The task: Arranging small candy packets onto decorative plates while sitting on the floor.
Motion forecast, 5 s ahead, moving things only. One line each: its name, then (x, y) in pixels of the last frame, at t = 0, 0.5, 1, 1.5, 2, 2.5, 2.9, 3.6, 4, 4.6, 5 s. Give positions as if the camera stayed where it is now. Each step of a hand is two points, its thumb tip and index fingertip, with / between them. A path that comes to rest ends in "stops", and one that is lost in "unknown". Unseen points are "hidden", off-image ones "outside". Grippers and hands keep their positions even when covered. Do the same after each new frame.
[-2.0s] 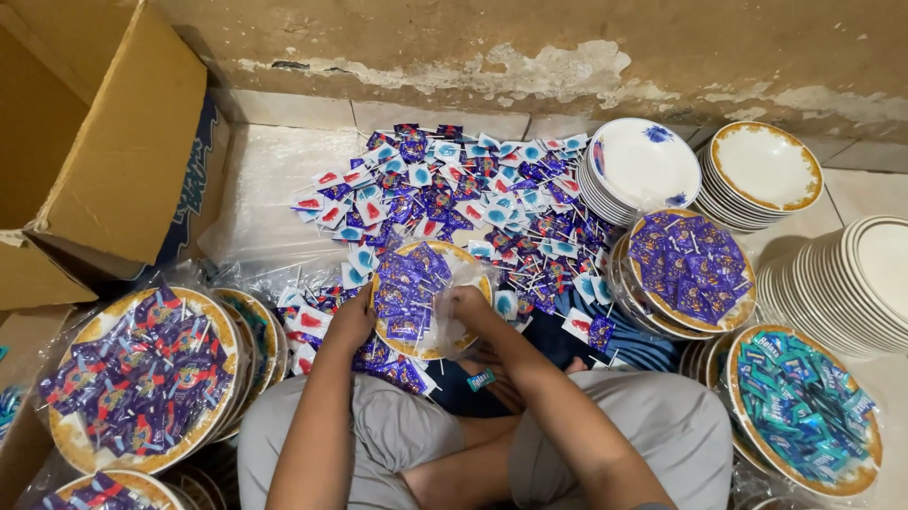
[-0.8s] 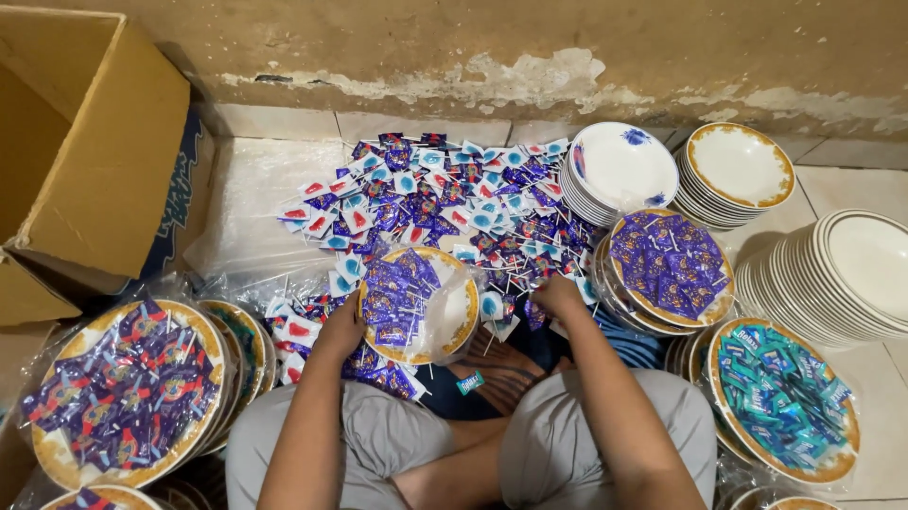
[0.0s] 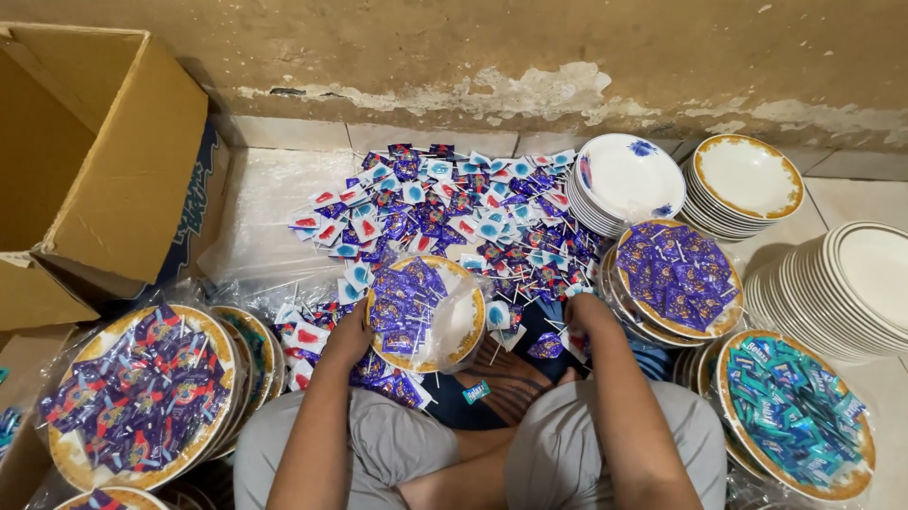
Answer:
purple lollipop packet: (546, 346) (475, 312) hidden hidden hidden hidden hidden hidden hidden hidden hidden
purple lollipop packet: hidden hidden hidden hidden hidden (535, 303) (468, 310) hidden hidden hidden hidden
right hand: (568, 328)/(563, 322) (511, 310)/(510, 309) (449, 332)/(451, 334) (533, 306)/(543, 318) (532, 303)/(533, 309) (556, 317)/(561, 318) (494, 320)/(494, 321) (468, 300)/(468, 299) (548, 296)/(546, 291) (543, 306)/(548, 299) (543, 305)/(541, 304)

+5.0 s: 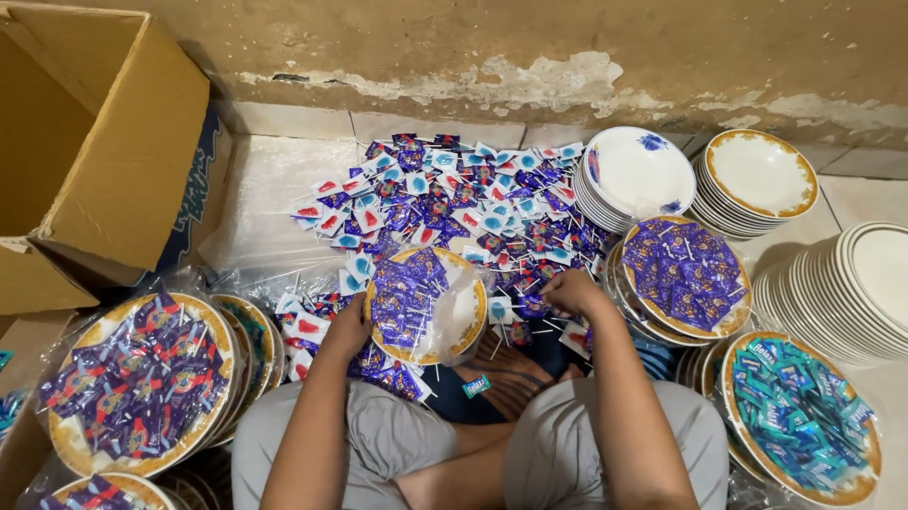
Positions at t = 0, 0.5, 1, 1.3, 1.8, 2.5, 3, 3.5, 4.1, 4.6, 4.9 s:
purple lollipop packet: (532, 303) (457, 332) hidden hidden hidden hidden hidden hidden hidden hidden hidden
right hand: (546, 299)/(544, 297) (460, 326)/(456, 316) (491, 307)/(495, 308) (576, 330)/(581, 320) (538, 296)/(545, 272) (456, 330)/(452, 328) (562, 291)/(562, 291) (519, 268)/(501, 254) (512, 362)/(500, 351) (527, 278)/(512, 266) (520, 281)/(510, 264)

